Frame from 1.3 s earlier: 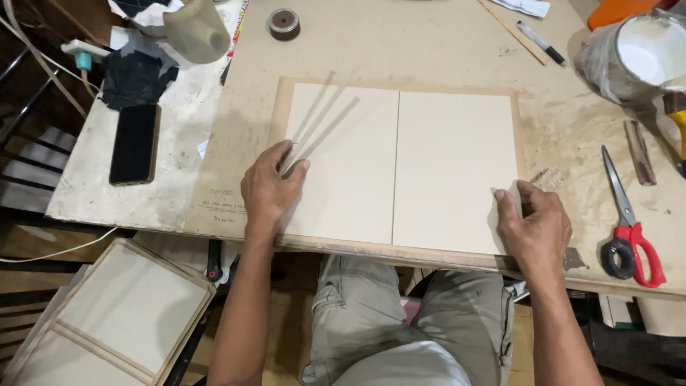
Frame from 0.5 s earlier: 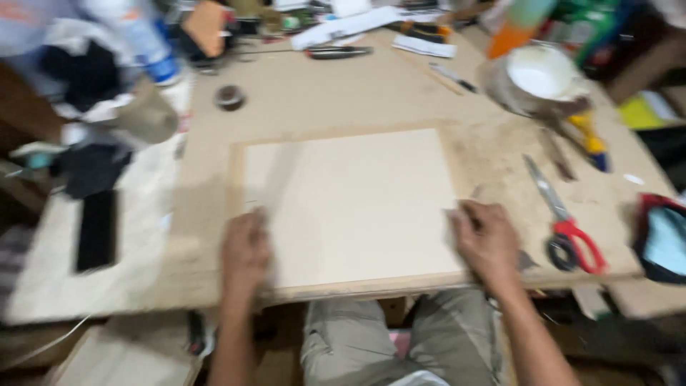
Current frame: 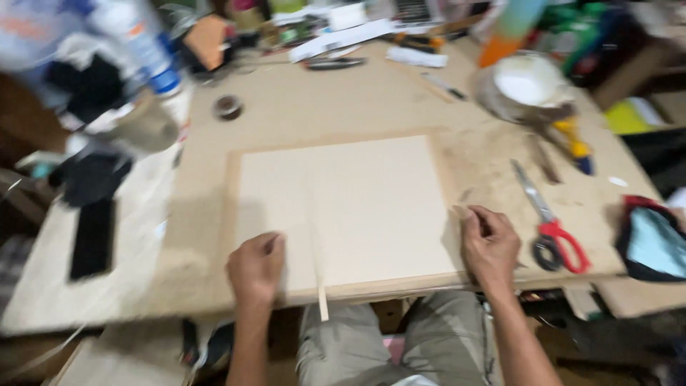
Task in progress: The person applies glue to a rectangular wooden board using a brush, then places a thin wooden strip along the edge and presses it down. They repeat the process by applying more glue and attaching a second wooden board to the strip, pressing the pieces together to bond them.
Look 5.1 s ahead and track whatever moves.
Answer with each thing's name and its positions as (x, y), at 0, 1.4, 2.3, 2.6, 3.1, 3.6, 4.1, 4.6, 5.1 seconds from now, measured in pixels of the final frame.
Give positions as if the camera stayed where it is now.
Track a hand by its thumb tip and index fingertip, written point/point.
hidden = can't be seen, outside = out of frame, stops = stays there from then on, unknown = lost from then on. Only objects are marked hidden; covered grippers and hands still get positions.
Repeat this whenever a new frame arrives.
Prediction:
left hand: (281, 240)/(281, 242) (245, 235)/(238, 231) (239, 236)/(236, 231) (270, 229)/(236, 237) (244, 226)/(241, 220) (244, 226)/(242, 220) (247, 228)/(229, 212) (249, 229)/(222, 208) (266, 226)/(258, 223)
right hand: (472, 215)/(470, 208) (461, 209)/(452, 204) (485, 198)/(475, 199) (444, 218)/(462, 203) (463, 210)/(460, 204) (458, 210)/(458, 204) (450, 215)/(468, 194) (466, 200)/(465, 191) (480, 203)/(476, 198)

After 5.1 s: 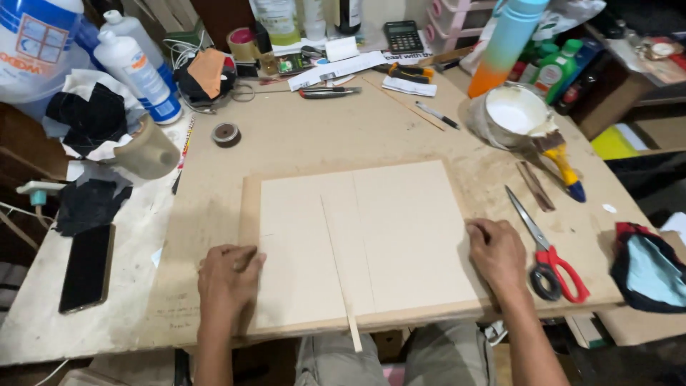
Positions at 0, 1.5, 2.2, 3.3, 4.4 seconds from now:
left hand: (260, 253)/(253, 249) (295, 247)/(286, 241) (370, 241)/(372, 229) (258, 260)/(264, 244) (257, 252)/(264, 242)

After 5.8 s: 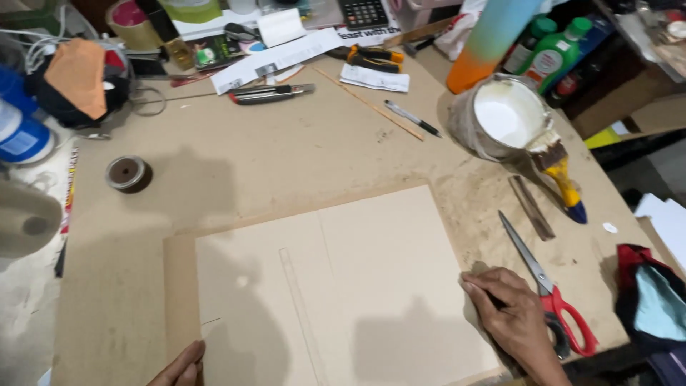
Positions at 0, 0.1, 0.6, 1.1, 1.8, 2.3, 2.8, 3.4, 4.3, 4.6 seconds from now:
scissors with red and black handles: (548, 292) (548, 292) (538, 272) (567, 290) stops
left hand: (190, 372)/(200, 347) (189, 368)/(203, 349) (224, 359)/(153, 346) (223, 358)/(204, 341) (206, 371)/(209, 351) (189, 382)/(197, 362) (197, 383)/(205, 362) (195, 380)/(198, 364) (204, 362)/(167, 334) (162, 337)/(169, 344)
right hand: (467, 285)/(462, 279) (467, 285)/(463, 280) (525, 304)/(521, 287) (501, 321)/(494, 300) (490, 300)/(487, 285) (483, 296)/(470, 276) (486, 309)/(474, 292) (491, 307)/(474, 288) (511, 287)/(507, 274) (514, 302)/(509, 282)

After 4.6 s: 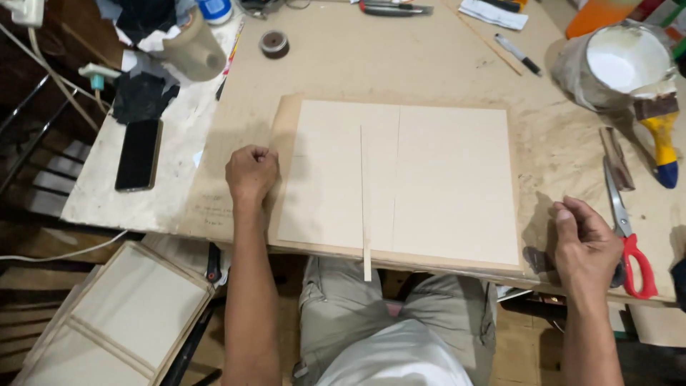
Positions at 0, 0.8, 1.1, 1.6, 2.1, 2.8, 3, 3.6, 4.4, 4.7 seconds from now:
thin pale wooden strip: (364, 202) (370, 192) (519, 264) (337, 181) (329, 161) stops
glue brush with yellow and blue handle: (660, 135) (660, 135) (660, 135) (660, 135) outside outside (666, 28) outside outside (477, 191)
left hand: (272, 154)/(274, 163) (375, 277)/(379, 277) (401, 292)/(407, 286) (313, 249)/(310, 241) (311, 216)/(304, 210) (420, 273)/(421, 242) (418, 272)/(421, 241) (417, 254)/(420, 244) (411, 247)/(432, 231) (416, 244)/(433, 232)
right hand: (563, 211)/(565, 196) (568, 218)/(565, 206) (453, 274)/(444, 269) (683, 156)/(652, 146) outside (646, 34)/(662, 41) (641, 36)/(658, 45) outside outside (463, 199)/(464, 182)

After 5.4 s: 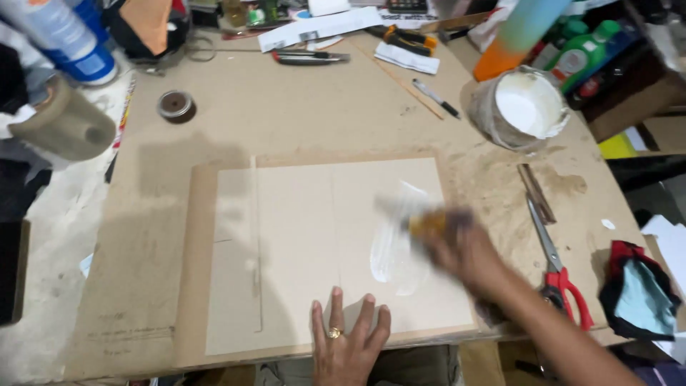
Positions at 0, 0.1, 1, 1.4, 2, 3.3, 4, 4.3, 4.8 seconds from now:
glue brush with yellow and blue handle: (431, 223) (441, 165) (379, 246) (378, 242) (362, 246) (417, 219) (358, 212) (375, 275) (388, 354)
left hand: (380, 313)/(383, 309) (381, 313)/(383, 308) (380, 314)/(380, 308) (375, 312)/(378, 308) (375, 310)/(376, 309) (381, 309)/(381, 308) (375, 320)/(379, 306) (336, 294)/(342, 271) (322, 207)/(333, 207)
right hand: (427, 230)/(418, 228) (433, 174)/(424, 174) (393, 241)/(373, 258) (375, 246)/(370, 247) (363, 237)/(358, 246) (413, 214)/(405, 210) (364, 219)/(355, 211) (370, 279)/(363, 267) (387, 348)/(372, 326)

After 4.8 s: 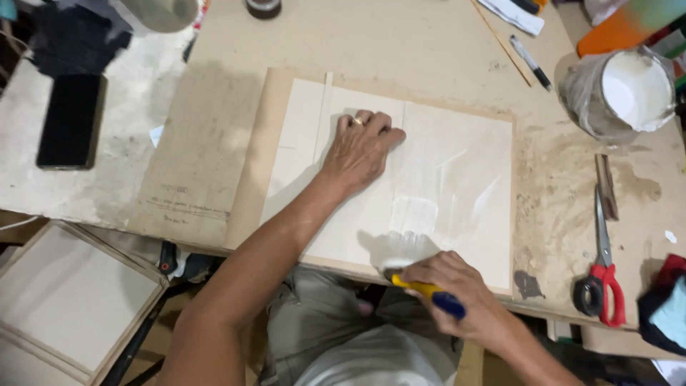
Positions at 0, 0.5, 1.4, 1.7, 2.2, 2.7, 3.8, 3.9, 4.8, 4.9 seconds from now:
glue brush with yellow and blue handle: (421, 288) (417, 290) (475, 266) (570, 201) (515, 250) (528, 229) (464, 265) (539, 261) (544, 288) (550, 323)
left hand: (383, 141)/(393, 144) (379, 140)/(396, 145) (383, 144)/(396, 143) (415, 184)/(402, 140) (411, 198)/(404, 141) (415, 202)/(401, 143) (412, 201)/(407, 130) (412, 202)/(406, 138) (420, 206)/(402, 140) (419, 205)/(402, 139)
right hand: (423, 283)/(408, 263) (416, 282)/(403, 268) (473, 265)/(468, 257) (537, 212)/(535, 199) (506, 265)/(491, 256) (519, 231)/(508, 226) (454, 277)/(449, 259) (503, 272)/(504, 255) (536, 287)/(520, 272) (537, 319)/(526, 306)

